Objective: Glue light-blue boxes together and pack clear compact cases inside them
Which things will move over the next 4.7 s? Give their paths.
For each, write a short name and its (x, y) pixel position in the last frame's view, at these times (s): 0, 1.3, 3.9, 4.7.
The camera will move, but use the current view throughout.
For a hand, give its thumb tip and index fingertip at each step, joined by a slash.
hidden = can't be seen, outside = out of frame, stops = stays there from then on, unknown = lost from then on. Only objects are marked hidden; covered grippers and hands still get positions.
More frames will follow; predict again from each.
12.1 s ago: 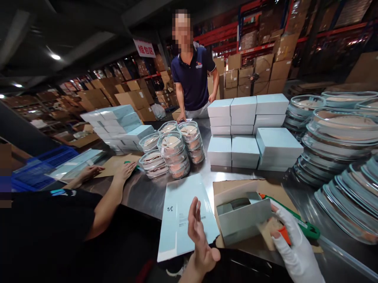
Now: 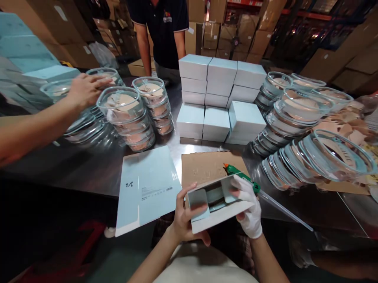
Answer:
light-blue cardboard box: (216, 204) (214, 185) (188, 205) (204, 216)
green hot glue gun: (241, 176) (241, 176) (241, 176) (264, 187)
left hand: (210, 245)/(205, 205) (210, 206)/(200, 189) (171, 190)/(167, 186) (192, 195)/(189, 191)

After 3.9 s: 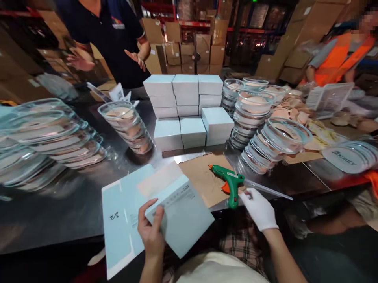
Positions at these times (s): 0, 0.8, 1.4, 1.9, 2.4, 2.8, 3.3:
light-blue cardboard box: (180, 214) (197, 219) (205, 218) (209, 219) (211, 221) (208, 215) (207, 220)
green hot glue gun: (229, 180) (238, 173) (249, 182) (232, 202) (218, 203) (242, 188) (228, 172)
left hand: (158, 205)/(155, 202) (181, 202)/(178, 201) (190, 202)/(187, 200) (201, 198)/(198, 195) (206, 204)/(203, 201) (199, 203)/(195, 200) (194, 204)/(192, 202)
right hand: (241, 189)/(244, 195) (235, 187)/(243, 190) (241, 195)/(243, 205) (229, 216)/(231, 211) (220, 213)/(221, 209) (236, 201)/(239, 199) (230, 177)/(231, 179)

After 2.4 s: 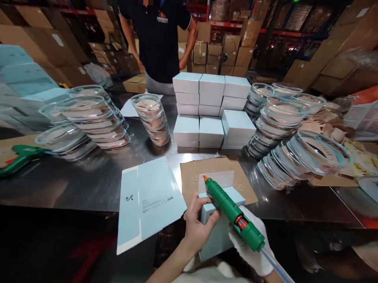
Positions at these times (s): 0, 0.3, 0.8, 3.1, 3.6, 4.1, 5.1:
light-blue cardboard box: (219, 228) (217, 221) (216, 226) (200, 189) (205, 195) (210, 183) (217, 163)
green hot glue gun: (232, 212) (259, 202) (245, 182) (231, 185) stops
left hand: (216, 209)/(213, 205) (209, 207)/(205, 203) (205, 207)/(202, 204) (175, 179)/(181, 177) (176, 179)/(182, 178) (167, 179)/(164, 171) (171, 197)/(173, 192)
right hand: (229, 222)/(231, 219) (247, 214)/(250, 213) (244, 187)/(245, 189) unknown

